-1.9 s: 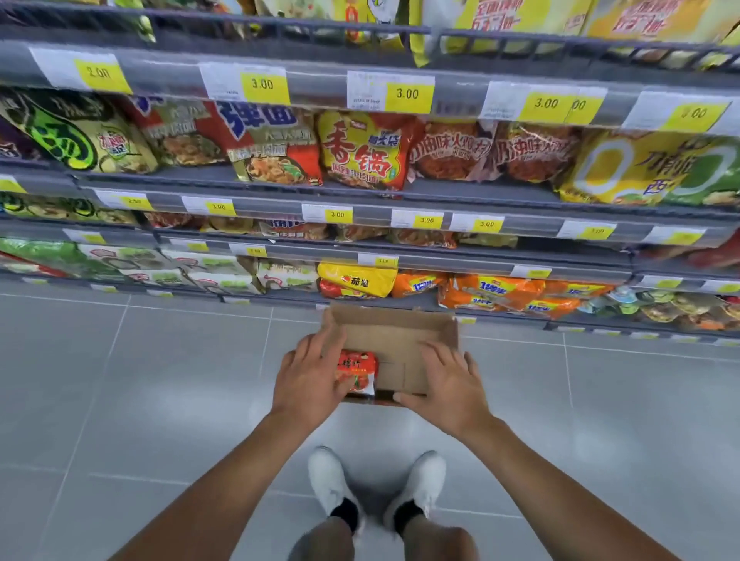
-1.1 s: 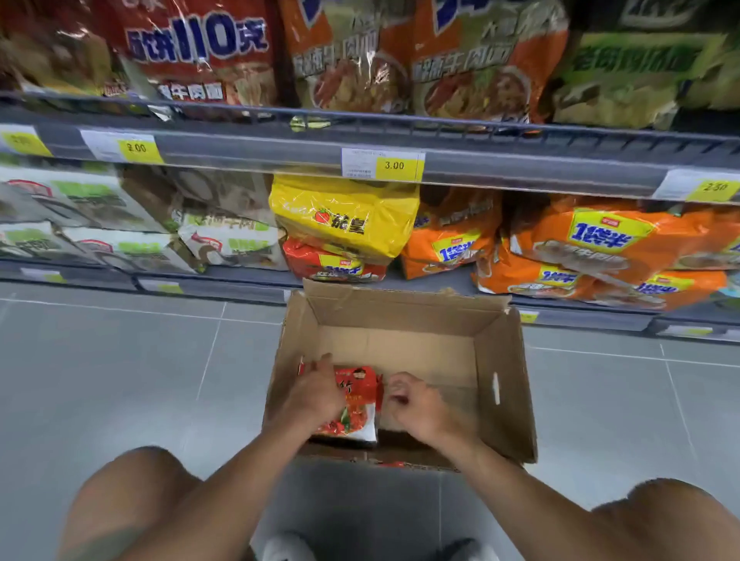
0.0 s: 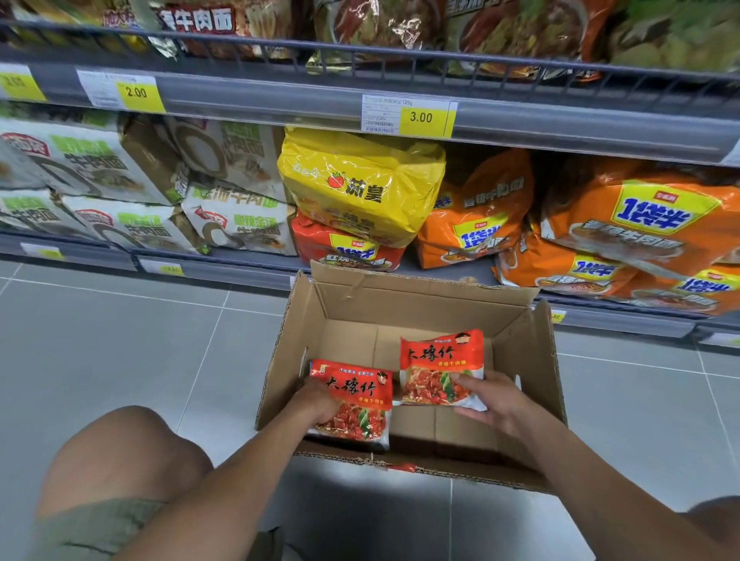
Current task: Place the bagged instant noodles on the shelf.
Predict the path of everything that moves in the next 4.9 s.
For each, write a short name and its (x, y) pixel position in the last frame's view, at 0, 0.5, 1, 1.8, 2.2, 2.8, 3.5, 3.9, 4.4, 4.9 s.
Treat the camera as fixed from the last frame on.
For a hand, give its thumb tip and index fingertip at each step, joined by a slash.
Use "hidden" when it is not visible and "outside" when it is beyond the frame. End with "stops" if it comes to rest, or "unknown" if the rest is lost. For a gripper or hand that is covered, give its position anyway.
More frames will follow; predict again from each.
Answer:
red instant noodle packet: (442, 370) (453, 380) (453, 385) hidden hidden hidden hidden hidden hidden hidden
red instant noodle packet: (350, 403) (361, 405) (369, 403) (374, 294) hidden hidden hidden hidden hidden hidden
left hand: (329, 406)/(323, 389) (341, 417)/(314, 390) (347, 414)/(345, 405) (338, 320)/(338, 299) unknown
right hand: (450, 378)/(452, 376) (455, 384)/(457, 381) (451, 386)/(456, 382) (606, 309)/(588, 303) unknown

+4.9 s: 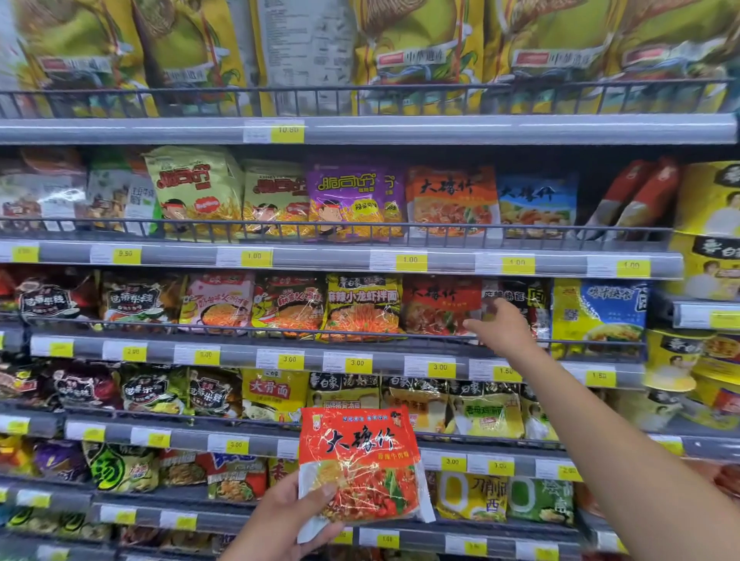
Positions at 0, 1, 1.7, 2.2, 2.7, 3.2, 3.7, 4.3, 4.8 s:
red instant noodle packet: (362, 467) (450, 306) (443, 305) stops
left hand: (340, 490)/(339, 476) (425, 317)/(412, 293) (432, 353)/(439, 318) (431, 351)/(438, 323) (437, 360)/(439, 318) (412, 411)/(418, 365) (349, 505)/(348, 453) outside outside
right hand: (465, 322)/(480, 315) (473, 320)/(484, 338) (452, 341)/(457, 326) (444, 343)/(450, 330) (441, 357)/(451, 324) (418, 410)/(430, 373) (361, 514)/(380, 458) outside outside

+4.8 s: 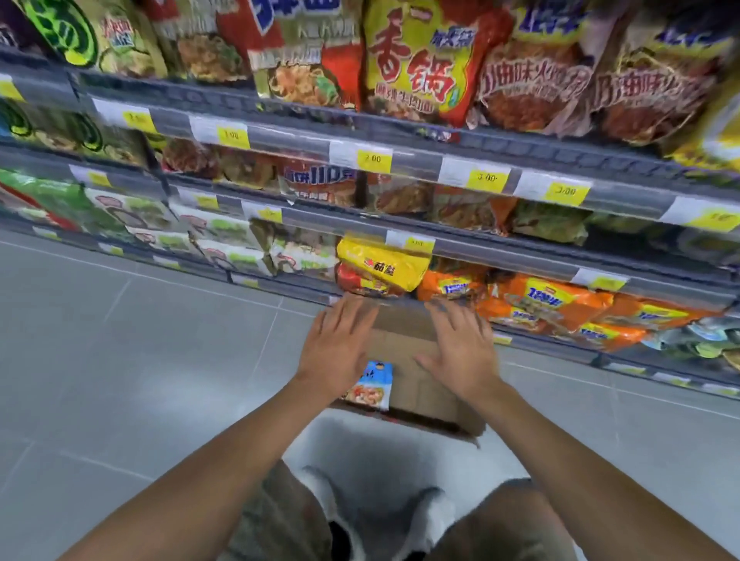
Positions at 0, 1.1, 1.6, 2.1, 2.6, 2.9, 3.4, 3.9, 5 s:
blue instant noodle packet: (370, 385) (371, 381) (418, 381) (421, 384) (424, 387) (430, 380) (462, 356) outside hidden
blue instant noodle packet: hidden hidden (362, 384) (375, 385) (382, 381) (387, 374) (387, 342) (477, 212) hidden
left hand: (363, 357)/(372, 307) (349, 384)/(355, 376) (350, 387)/(346, 382) (354, 394)/(347, 385) (370, 391)/(365, 384) (376, 380)/(382, 377) (371, 362)/(375, 345) (427, 254)/(435, 215) unknown
right hand: (416, 353)/(429, 301) (379, 389)/(382, 385) (425, 387)/(427, 383) (429, 389)/(430, 386) (431, 392)/(432, 389) (433, 390)/(438, 383) (468, 376)/(471, 363) outside unknown

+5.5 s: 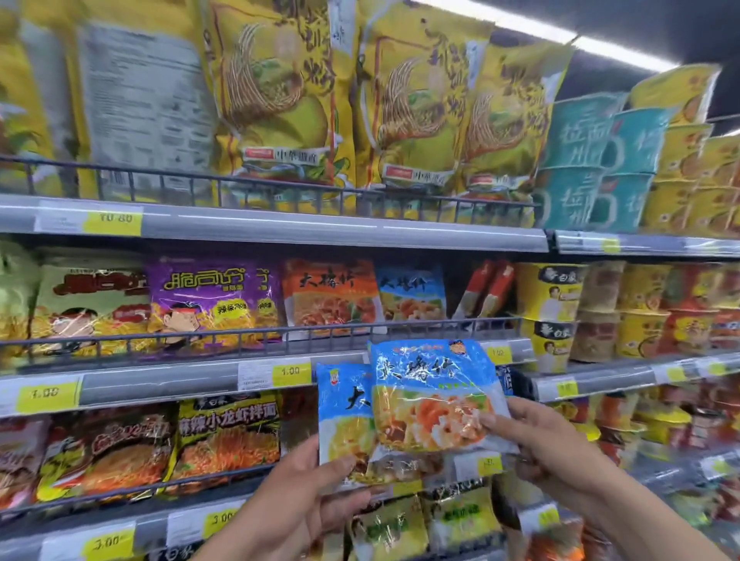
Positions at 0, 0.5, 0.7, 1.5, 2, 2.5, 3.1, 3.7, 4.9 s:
blue instant noodle packet: (437, 397) (447, 299) (436, 295) (469, 291) hidden hidden hidden hidden hidden
blue instant noodle packet: (358, 426) (420, 420) (423, 426) (429, 350) (429, 297) (423, 293) stops
left hand: (358, 466)/(364, 437) (420, 467)/(411, 434) (424, 475)/(419, 442) (429, 384)/(426, 365) (425, 316)/(411, 277) (417, 306)/(429, 300) (417, 311)/(428, 307) (427, 316)/(420, 328) (406, 359)/(390, 323)
right hand: (478, 415)/(467, 414) (472, 307)/(479, 307) (462, 295)/(460, 295) (489, 384)/(485, 342) (468, 313)/(471, 300) (457, 309)/(453, 303) (454, 302)/(442, 305) (443, 314)/(447, 330) (429, 361)/(427, 326)

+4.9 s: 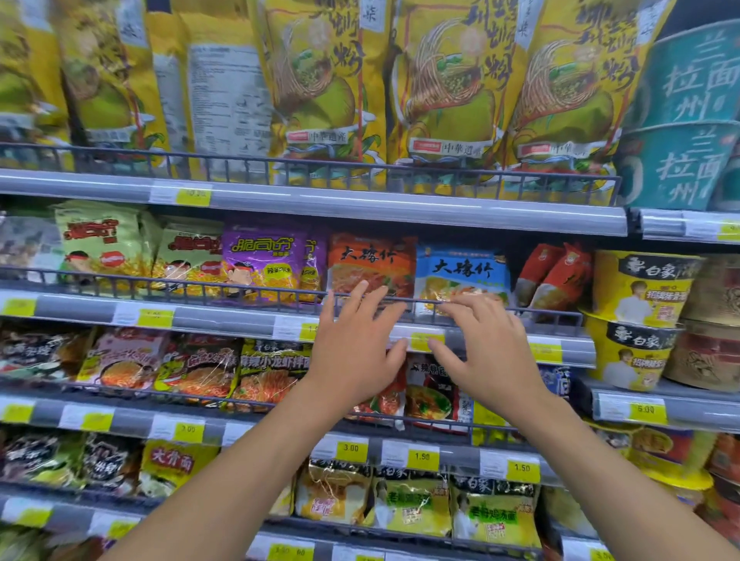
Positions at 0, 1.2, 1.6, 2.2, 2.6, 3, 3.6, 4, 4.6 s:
left hand: (406, 334)/(402, 298) (124, 545)/(146, 490) outside outside outside outside outside outside outside
right hand: (433, 340)/(442, 307) (172, 544)/(206, 490) outside outside outside outside outside outside outside

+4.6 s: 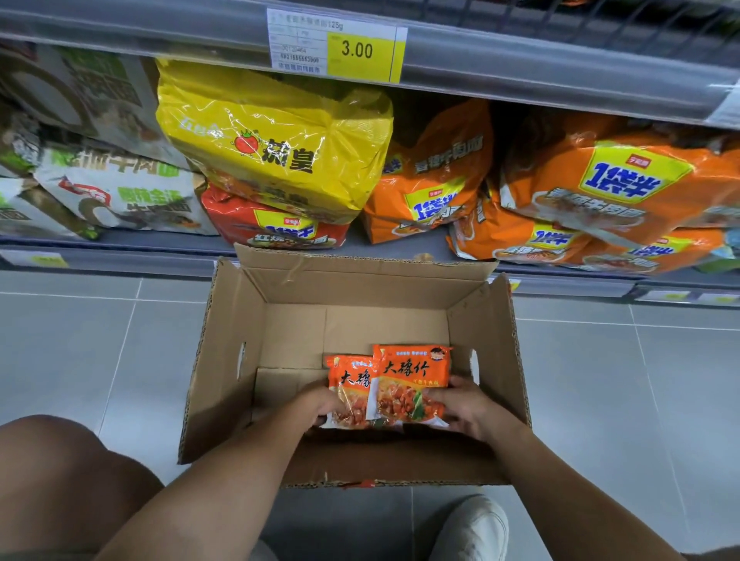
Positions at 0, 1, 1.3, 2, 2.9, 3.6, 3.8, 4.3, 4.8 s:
orange instant noodle packet: (409, 384) (703, 329) hidden hidden hidden hidden hidden hidden hidden
orange instant noodle packet: (353, 391) (277, 336) hidden hidden hidden hidden hidden hidden hidden
left hand: (346, 412)/(337, 406) (251, 444)/(250, 373) unknown
right hand: (423, 394)/(425, 386) (671, 470)/(629, 368) unknown

